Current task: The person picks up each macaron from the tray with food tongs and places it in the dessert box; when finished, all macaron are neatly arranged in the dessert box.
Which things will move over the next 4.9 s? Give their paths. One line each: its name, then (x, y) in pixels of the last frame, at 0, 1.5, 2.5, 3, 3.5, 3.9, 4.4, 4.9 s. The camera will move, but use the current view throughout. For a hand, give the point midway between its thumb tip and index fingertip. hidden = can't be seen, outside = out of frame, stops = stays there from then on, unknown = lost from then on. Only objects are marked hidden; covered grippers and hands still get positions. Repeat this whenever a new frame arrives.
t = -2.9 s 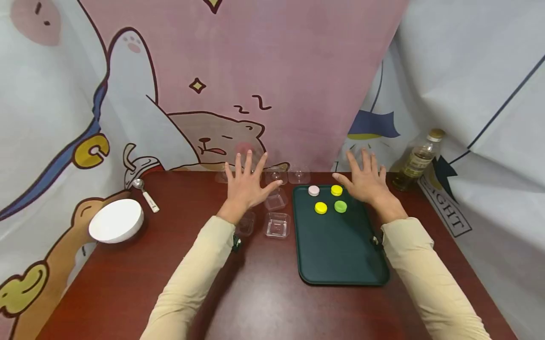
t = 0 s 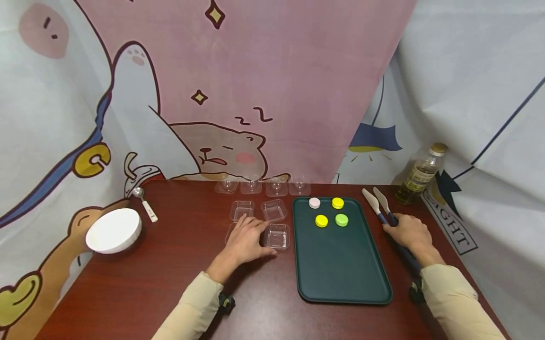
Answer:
food tongs with navy handles and cream tips: (389, 221) (373, 217) (354, 220) (346, 222) (344, 221) stops
right hand: (396, 221) (381, 219) (364, 224) (355, 225) (352, 224) stops

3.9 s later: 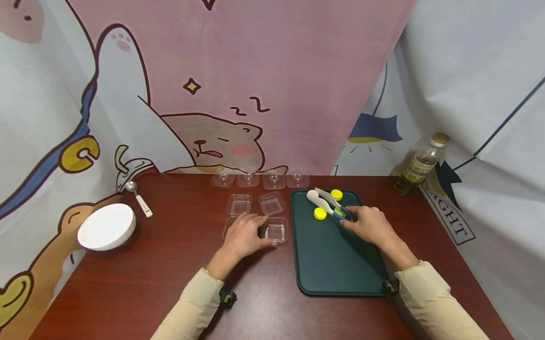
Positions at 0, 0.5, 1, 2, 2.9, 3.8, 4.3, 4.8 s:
food tongs with navy handles and cream tips: (343, 214) (345, 214) (342, 213) (327, 228) (314, 241) (312, 241) (316, 239) (328, 225)
pale pink macaron: (313, 195) (313, 192) (308, 193) (288, 209) (275, 229) stops
right hand: (351, 216) (352, 214) (350, 215) (334, 231) (322, 244) (320, 244) (324, 241) (338, 230)

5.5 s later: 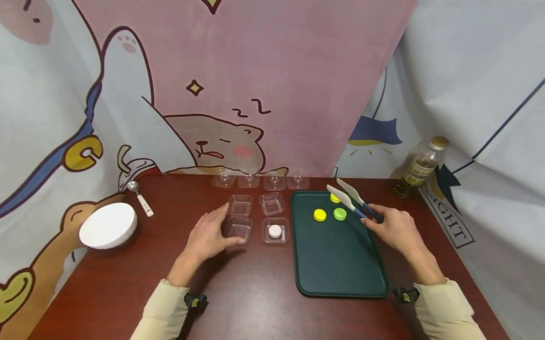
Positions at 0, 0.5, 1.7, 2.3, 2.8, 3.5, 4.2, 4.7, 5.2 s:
food tongs with navy handles and cream tips: (363, 211) (364, 213) (362, 216) (361, 215) (356, 216) (340, 218) (318, 224) (296, 226) (282, 238)
yellow macaron: (336, 197) (336, 197) (336, 197) (334, 193) (326, 193) (306, 195) (281, 205) (257, 211) (243, 227)
right hand: (373, 214) (375, 219) (375, 220) (373, 218) (367, 219) (351, 221) (326, 229) (303, 231) (289, 240)

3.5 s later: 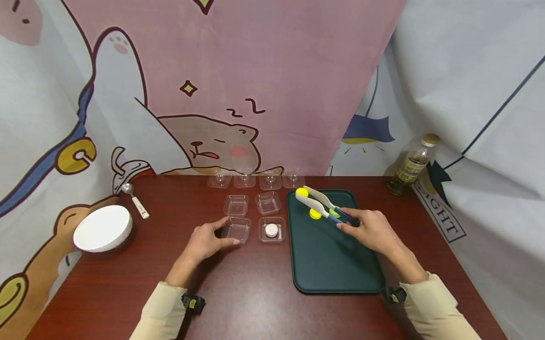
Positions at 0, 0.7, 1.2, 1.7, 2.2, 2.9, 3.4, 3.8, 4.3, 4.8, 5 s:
food tongs with navy handles and cream tips: (336, 215) (314, 222) (292, 225) (278, 237) (276, 239) (277, 239) (277, 239) (282, 237) (315, 222) (338, 224) (345, 226)
yellow macaron: (301, 194) (277, 204) (253, 210) (239, 226) (237, 229) stops
left hand: (239, 228) (239, 229) (239, 230) (239, 230) (239, 230) (240, 230) (240, 231) (239, 229) (230, 206) (236, 200) (237, 199)
right hand: (346, 219) (322, 227) (299, 229) (285, 239) (282, 243) (282, 241) (282, 241) (289, 239) (323, 227) (347, 228) (353, 229)

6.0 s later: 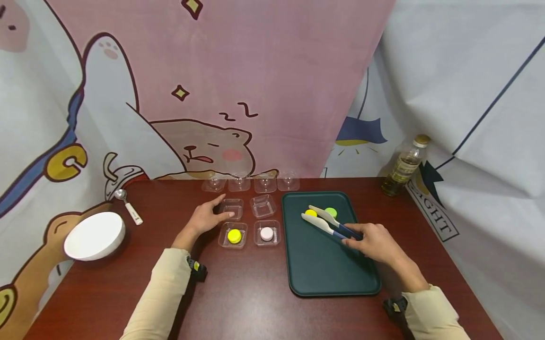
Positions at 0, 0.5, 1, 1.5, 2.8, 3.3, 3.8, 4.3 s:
food tongs with navy handles and cream tips: (341, 231) (341, 233) (341, 233) (341, 230) (305, 211) (285, 211) (272, 210) (268, 212)
yellow macaron: (311, 214) (311, 215) (310, 214) (310, 210) (273, 193) (254, 196) (241, 198) (238, 202)
right hand: (351, 234) (352, 235) (351, 235) (350, 233) (312, 212) (291, 213) (279, 213) (273, 214)

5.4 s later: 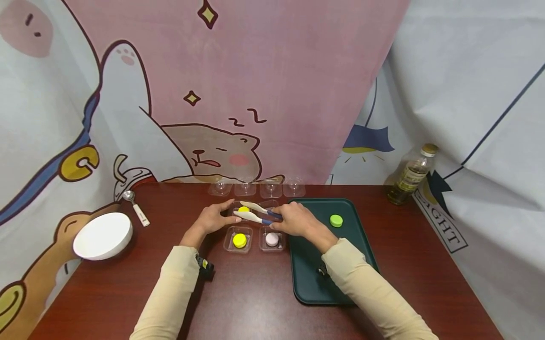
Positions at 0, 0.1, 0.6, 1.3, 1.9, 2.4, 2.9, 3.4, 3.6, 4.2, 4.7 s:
food tongs with navy handles and cream tips: (270, 218) (270, 218) (273, 217) (312, 210) (352, 223) (370, 233) (370, 237) (370, 241) (369, 242) (369, 242) (362, 234)
green macaron: (336, 221) (336, 221) (336, 221) (336, 221) (336, 221) (336, 221) (336, 221) (336, 221) (336, 219) (336, 219) (328, 210)
left hand: (242, 208) (242, 208) (242, 208) (241, 203) (266, 208) (271, 210) stops
right hand: (276, 224) (277, 224) (279, 219) (320, 212) (362, 225) (382, 237) (382, 240) (381, 244) (380, 245) (379, 244) (371, 236)

